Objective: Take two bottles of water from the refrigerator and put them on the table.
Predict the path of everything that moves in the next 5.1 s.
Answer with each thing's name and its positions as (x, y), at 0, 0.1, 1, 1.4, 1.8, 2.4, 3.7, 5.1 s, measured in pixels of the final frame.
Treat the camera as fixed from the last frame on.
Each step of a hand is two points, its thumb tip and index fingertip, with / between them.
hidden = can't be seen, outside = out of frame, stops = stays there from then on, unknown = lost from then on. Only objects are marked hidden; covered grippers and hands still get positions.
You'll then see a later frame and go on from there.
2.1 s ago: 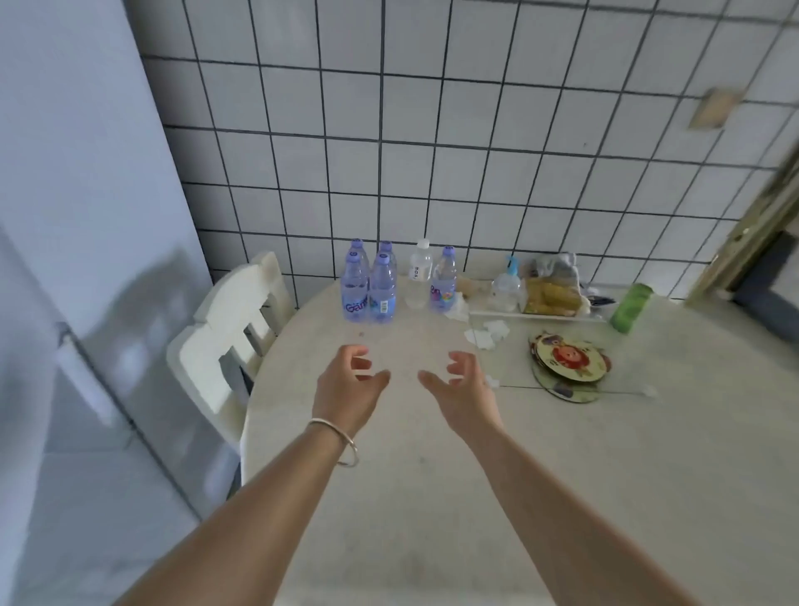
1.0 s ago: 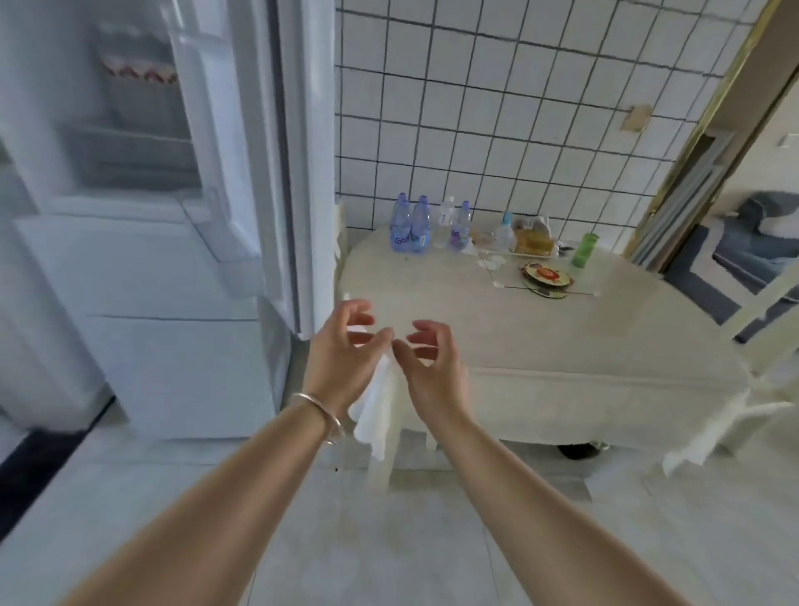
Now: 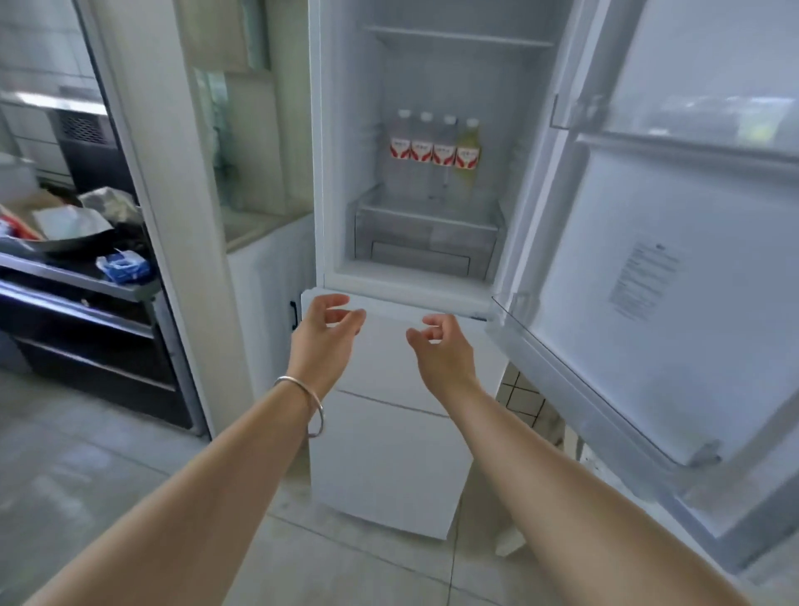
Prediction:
clear water bottle with red-and-white label: (401, 154) (401, 154) (401, 154) (401, 154) (401, 150) (394, 151) (476, 268) outside
clear water bottle with red-and-white label: (422, 156) (422, 156) (422, 156) (422, 156) (420, 150) (419, 160) (512, 301) outside
left hand: (359, 308)/(352, 298) (361, 273)/(351, 264) (407, 177)/(402, 171) (408, 150)/(387, 145) (414, 141)/(397, 143) (412, 143)/(406, 139) (507, 241)/(507, 239) outside
right hand: (411, 326)/(420, 315) (400, 285)/(410, 277) (413, 175)/(420, 172) (421, 137)/(432, 131) (416, 127)/(426, 125) (410, 142)/(423, 134) (528, 225)/(550, 264) outside

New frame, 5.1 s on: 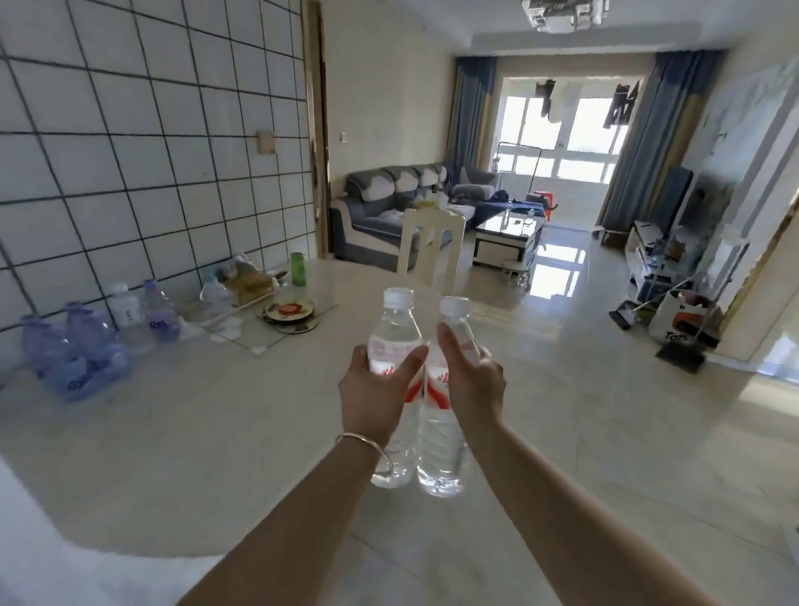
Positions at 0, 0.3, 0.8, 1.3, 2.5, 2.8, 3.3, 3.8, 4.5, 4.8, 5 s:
clear water bottle with red-and-white label: (395, 385) (354, 320) (262, 316) (183, 315) (142, 323) stops
clear water bottle with red-and-white label: (447, 395) (390, 327) (293, 318) (212, 313) (174, 308) stops
left hand: (424, 350)/(400, 352) (372, 289)/(351, 295) (268, 291)/(252, 304) (193, 301)/(174, 308) (155, 315)/(132, 314) (171, 318)/(148, 332) (230, 300)/(206, 309) (302, 357)/(277, 364) (399, 540)/(370, 543) outside unknown
right hand: (439, 319)/(454, 339) (380, 275)/(389, 296) (273, 275)/(278, 303) (194, 284)/(199, 299) (164, 295)/(168, 299) (197, 306)/(200, 309) (249, 291)/(253, 299) (314, 345)/(313, 354) (407, 507)/(386, 500) outside outside

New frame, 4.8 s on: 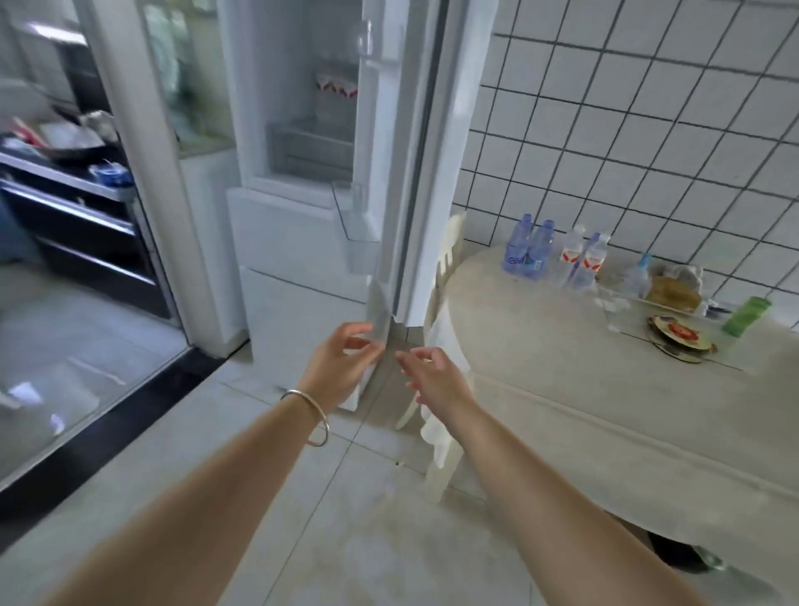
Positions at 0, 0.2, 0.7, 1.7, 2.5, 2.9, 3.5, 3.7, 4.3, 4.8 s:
clear water bottle with red-and-white label: (387, 100) (387, 100) (387, 100) (387, 100) (354, 92) (349, 93) (300, 103) (291, 115) (273, 179) (305, 316)
clear water bottle with red-and-white label: hidden (367, 97) (367, 97) (367, 97) (373, 99) (365, 94) (311, 102) (302, 118) (273, 196) (269, 360)
left hand: (384, 342)/(375, 329) (288, 308)/(283, 297) (241, 204)/(239, 195) (303, 113)/(304, 107) (358, 96)/(354, 84) (357, 90)/(355, 86) (307, 99)/(311, 103) (297, 111)/(303, 117) (269, 170)/(299, 185) (308, 305)/(339, 330)
right hand: (392, 349)/(404, 353) (314, 314)/(331, 323) (263, 209)/(282, 216) (319, 119)/(322, 117) (369, 97)/(380, 100) (355, 88)/(368, 97) (307, 91)/(320, 100) (305, 109)/(309, 119) (281, 175)/(298, 198) (277, 322)/(316, 368)

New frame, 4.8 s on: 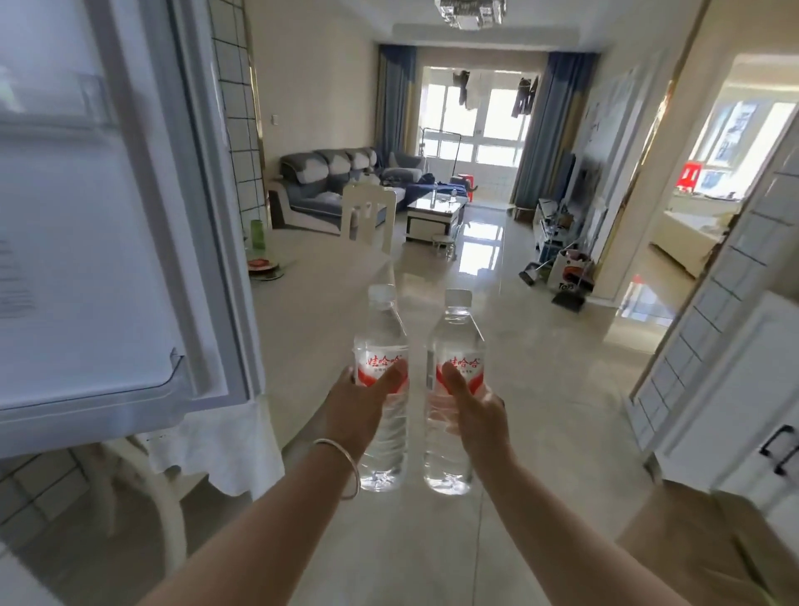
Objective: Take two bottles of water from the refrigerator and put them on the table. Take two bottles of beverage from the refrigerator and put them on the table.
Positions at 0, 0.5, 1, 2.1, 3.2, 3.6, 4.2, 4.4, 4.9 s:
clear water bottle with red-and-white label: (381, 387) (385, 289) (328, 251) (139, 279) (113, 295) stops
clear water bottle with red-and-white label: (453, 391) (423, 280) (363, 238) (164, 262) (136, 285) stops
left hand: (404, 359)/(391, 368) (399, 278)/(387, 288) (338, 242)/(327, 252) (156, 278)/(132, 280) (131, 285)/(83, 297) (176, 269)/(148, 270) (273, 275)/(267, 269) (301, 288)/(296, 281) (334, 326)/(335, 316)
right hand: (443, 365)/(438, 376) (418, 265)/(417, 282) (355, 227)/(356, 240) (160, 271)/(163, 270) (148, 283)/(149, 279) (198, 267)/(197, 270) (275, 270)/(274, 277) (300, 279)/(303, 284) (340, 315)/(344, 316)

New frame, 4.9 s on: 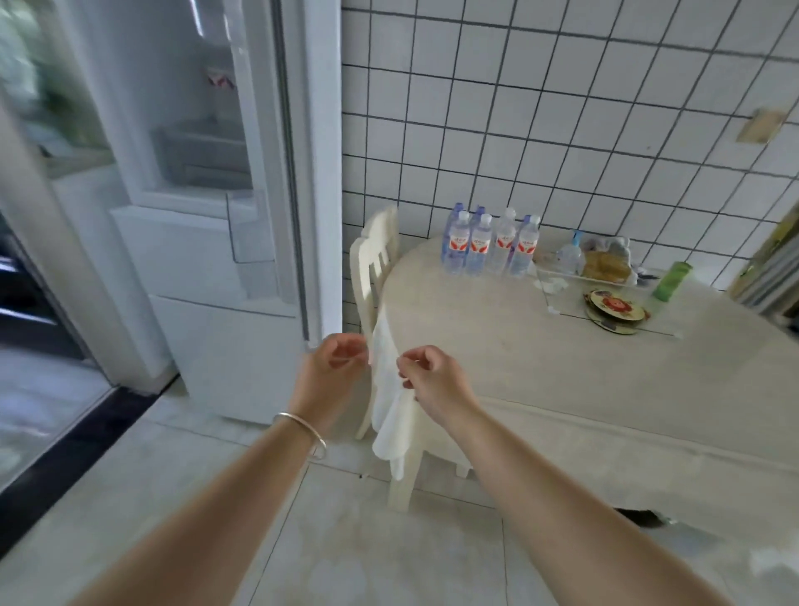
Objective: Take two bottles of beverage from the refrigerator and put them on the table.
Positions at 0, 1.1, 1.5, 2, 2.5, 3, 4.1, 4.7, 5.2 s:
clear bottle with blue cap: hidden (258, 86) (258, 86) (258, 86) (258, 86) (264, 88) (195, 88) (102, 123) (42, 225)
yellow-label drink bottle with yellow cap: hidden (275, 89) (275, 89) (275, 89) (275, 89) (278, 88) (207, 81) (132, 129) (70, 266)
left hand: (367, 354)/(366, 343) (108, 189)/(108, 179) (140, 145)/(139, 137) (205, 111)/(201, 100) (248, 104)/(252, 103) (271, 93)/(265, 91) (208, 83)/(205, 91) (118, 117)/(133, 128) (37, 223)/(121, 234)
right hand: (396, 355)/(396, 361) (124, 193)/(124, 195) (171, 152)/(168, 154) (219, 114)/(217, 112) (267, 116)/(273, 114) (271, 99)/(282, 102) (208, 90)/(213, 89) (132, 135)/(162, 141) (74, 251)/(139, 276)

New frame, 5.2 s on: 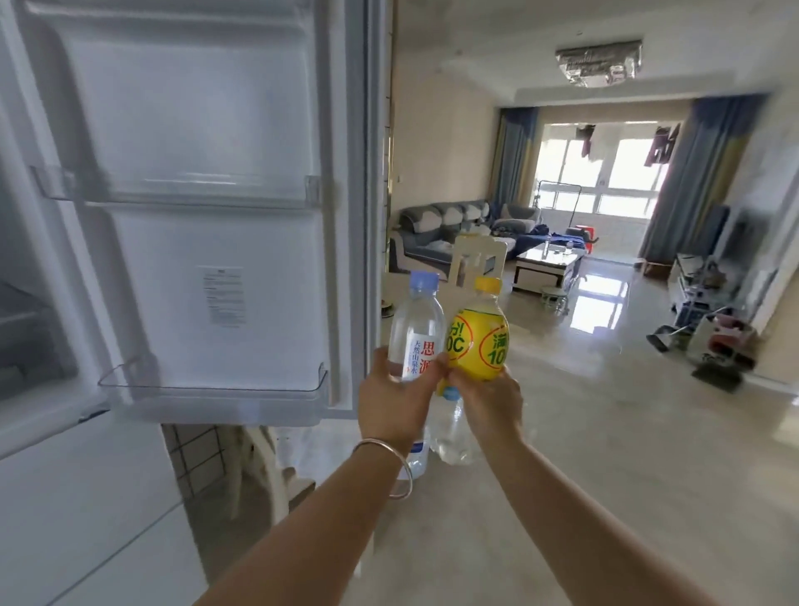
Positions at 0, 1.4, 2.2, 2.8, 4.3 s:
clear bottle with blue cap: (415, 371) (388, 282) (313, 294) (304, 303) (309, 304)
yellow-label drink bottle with yellow cap: (471, 362) (407, 274) (331, 285) (322, 295) (325, 298)
left hand: (445, 354)/(415, 355) (395, 272)/(379, 283) (321, 291)/(305, 295) (313, 303)/(296, 303) (400, 310)/(386, 308)
right hand: (448, 364)/(455, 361) (398, 282)/(400, 280) (326, 298)/(330, 291) (317, 308)/(321, 300) (410, 305)/(407, 303)

